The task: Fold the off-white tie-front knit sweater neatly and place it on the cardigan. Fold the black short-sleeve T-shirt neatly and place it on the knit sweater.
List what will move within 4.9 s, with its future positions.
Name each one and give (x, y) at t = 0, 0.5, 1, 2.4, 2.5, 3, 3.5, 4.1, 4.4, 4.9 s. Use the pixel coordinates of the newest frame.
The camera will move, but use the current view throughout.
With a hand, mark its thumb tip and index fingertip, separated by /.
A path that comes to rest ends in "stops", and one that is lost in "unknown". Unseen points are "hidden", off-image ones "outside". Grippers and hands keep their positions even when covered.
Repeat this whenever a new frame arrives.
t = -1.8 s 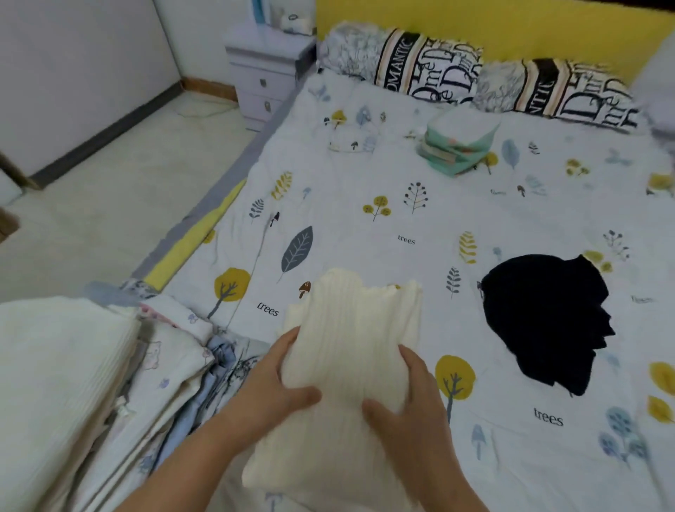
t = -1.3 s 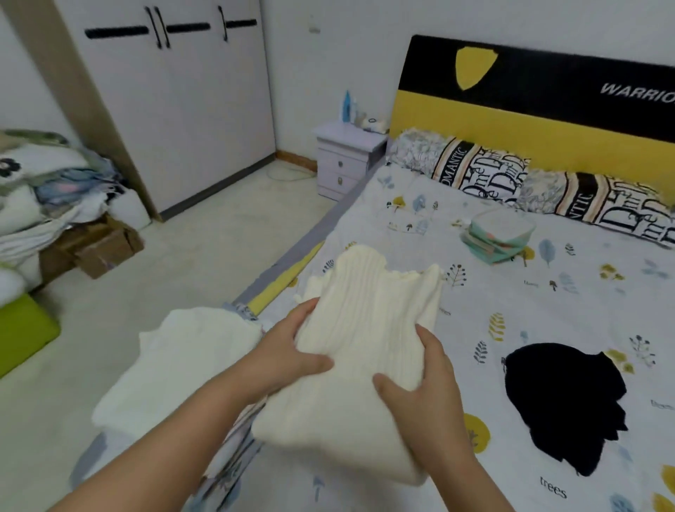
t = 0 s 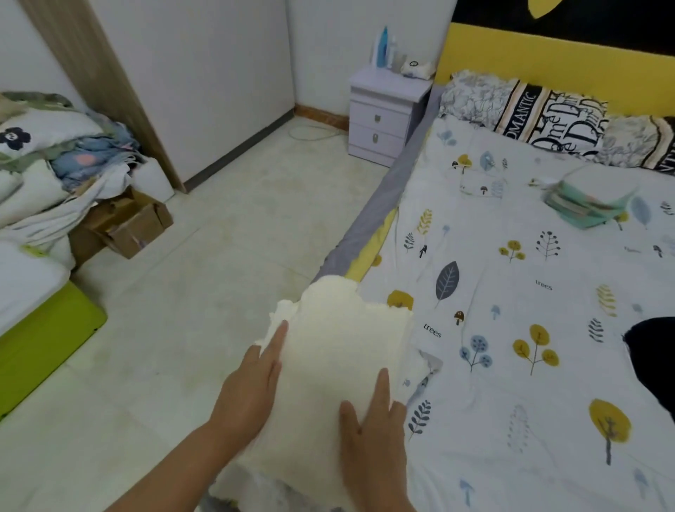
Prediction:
off-white knit sweater: (325, 385) (318, 390) (345, 421) hidden hidden hidden hidden hidden hidden hidden
black short-sleeve T-shirt: (653, 359) (653, 359) (653, 359) (653, 359) (653, 359) (672, 378) outside outside outside outside
left hand: (287, 353)/(281, 319) (275, 356)/(271, 322) (401, 365)/(403, 345) outside outside (652, 398)/(654, 391) outside outside unknown
right hand: (347, 395)/(389, 359) (351, 391)/(373, 369) (440, 424)/(438, 387) outside outside outside outside outside unknown

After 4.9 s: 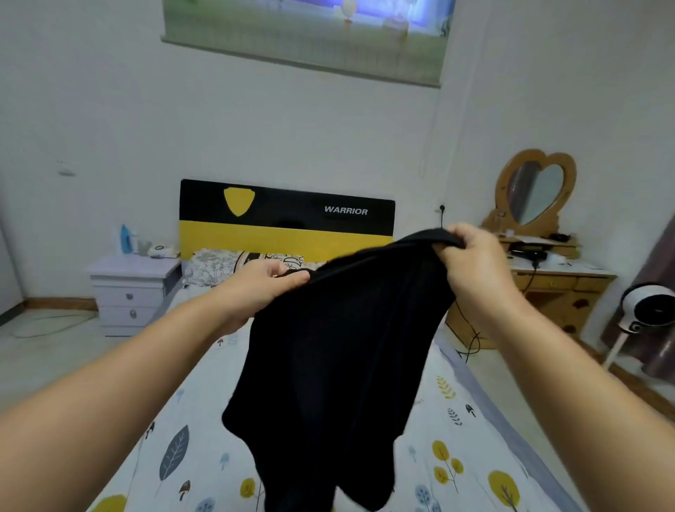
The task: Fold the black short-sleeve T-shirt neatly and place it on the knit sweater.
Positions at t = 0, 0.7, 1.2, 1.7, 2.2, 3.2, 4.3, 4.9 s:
black short-sleeve T-shirt: (332, 369) (387, 357) (318, 384) (292, 391) (324, 420) (300, 409) (338, 450) (367, 402)
left hand: (309, 274)/(299, 289) (267, 335)/(264, 348) (312, 248)/(322, 255) (295, 275)/(294, 284) (351, 272)/(322, 291) (246, 273)/(245, 284) (248, 333)/(252, 340) (267, 317)/(277, 318)
right hand: (436, 244)/(423, 247) (527, 213)/(499, 202) (410, 339)/(408, 346) (341, 304)/(347, 308) (321, 263)/(320, 267) (427, 339)/(420, 333) (441, 357)/(434, 355) (490, 320)/(485, 328)

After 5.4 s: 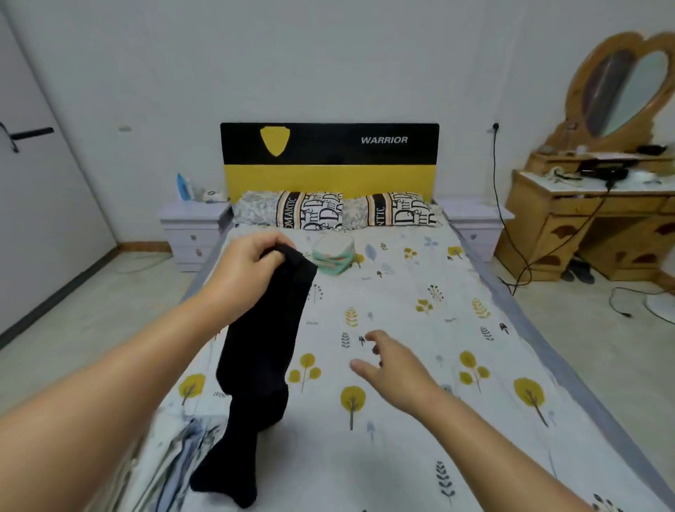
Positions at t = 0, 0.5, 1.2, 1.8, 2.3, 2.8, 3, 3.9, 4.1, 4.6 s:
black short-sleeve T-shirt: (256, 369) (189, 428) (257, 410) (331, 362) (358, 391) (353, 385) (356, 402) (359, 413) (357, 418) (355, 441)
left hand: (276, 253)/(297, 257) (109, 197)/(128, 194) (108, 239)/(121, 239) (215, 256)/(229, 265) (289, 334)/(294, 339) (296, 328)/(298, 332) (307, 357)/(292, 360) (324, 382)/(317, 366) (313, 407)/(307, 391) (312, 473)/(314, 474)
right hand: (349, 357)/(362, 330) (266, 431)/(263, 437) (391, 427)/(396, 378) (438, 279)/(427, 290) (374, 370)/(394, 361) (405, 334)/(403, 341) (390, 350)/(403, 350) (383, 375)/(384, 362) (403, 403)/(406, 391) (405, 463)/(401, 457)

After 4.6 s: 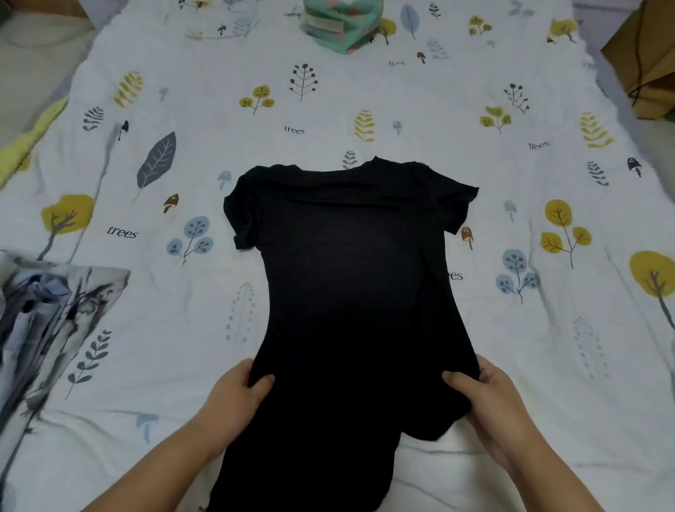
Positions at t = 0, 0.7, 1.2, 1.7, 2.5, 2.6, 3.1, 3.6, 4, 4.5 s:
black short-sleeve T-shirt: (353, 327) (355, 342) (356, 311) (354, 281) (350, 244) (349, 245) (350, 256) (342, 259) (347, 268) (348, 313)
left hand: (273, 374)/(278, 373) (214, 470)/(225, 434) (310, 346)/(297, 334) (247, 215)/(220, 206) (325, 193)/(326, 195) (309, 183)/(313, 199) (277, 176)/(272, 181) (314, 213)/(302, 186) (290, 236)/(271, 217) (252, 369)/(245, 359)
right hand: (441, 379)/(436, 367) (514, 457)/(537, 458) (415, 330)/(428, 359) (449, 211)/(460, 196) (376, 194)/(376, 189) (388, 193)/(383, 194) (395, 172)/(404, 176) (364, 207)/(375, 182) (399, 231)/(404, 211) (474, 372)/(475, 365)

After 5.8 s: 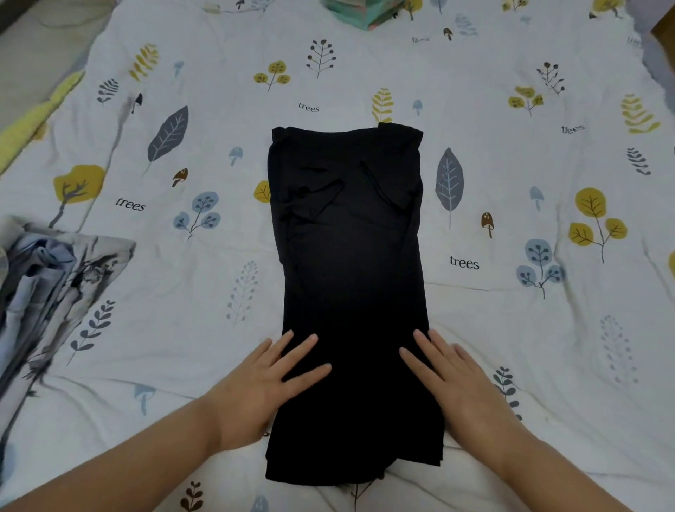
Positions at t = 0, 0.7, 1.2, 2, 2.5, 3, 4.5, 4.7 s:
black short-sleeve T-shirt: (353, 301) (352, 241) (350, 190) (346, 191) (343, 282) (343, 283) (347, 225) (344, 225)
left hand: (258, 434)/(319, 365) (316, 282)/(338, 269) (294, 146)/(315, 144) (302, 207)/(280, 184) (282, 306)/(268, 258) (267, 354)/(284, 329) (296, 216)/(264, 184) (299, 225)/(273, 182)
right hand: (465, 420)/(410, 355) (429, 312)/(399, 291) (410, 150)/(394, 151) (396, 210)/(413, 190) (402, 308)/(411, 270) (408, 359)/(399, 327) (398, 221)/(422, 202) (386, 227)/(410, 205)

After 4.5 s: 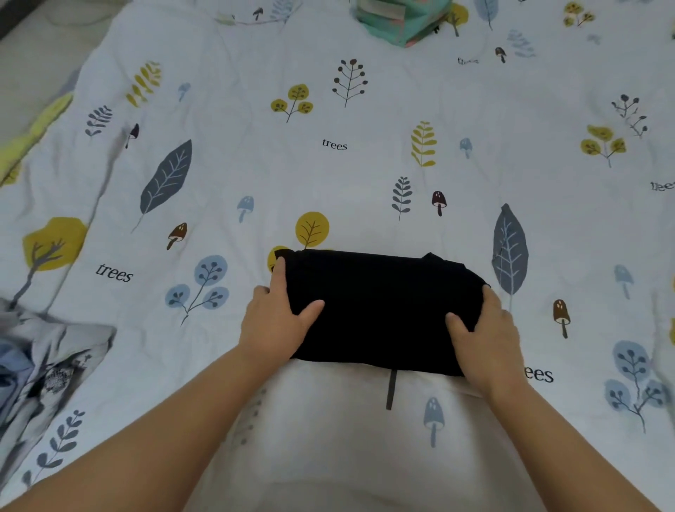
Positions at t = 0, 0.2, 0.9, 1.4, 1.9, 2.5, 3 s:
black short-sleeve T-shirt: (382, 311) (379, 313) (285, 341) hidden hidden hidden hidden
left hand: (318, 297)/(279, 252) (321, 310)/(290, 250) (105, 348)/outside unknown
right hand: (448, 310)/(478, 282) (434, 319)/(463, 286) (478, 288)/(510, 186) unknown

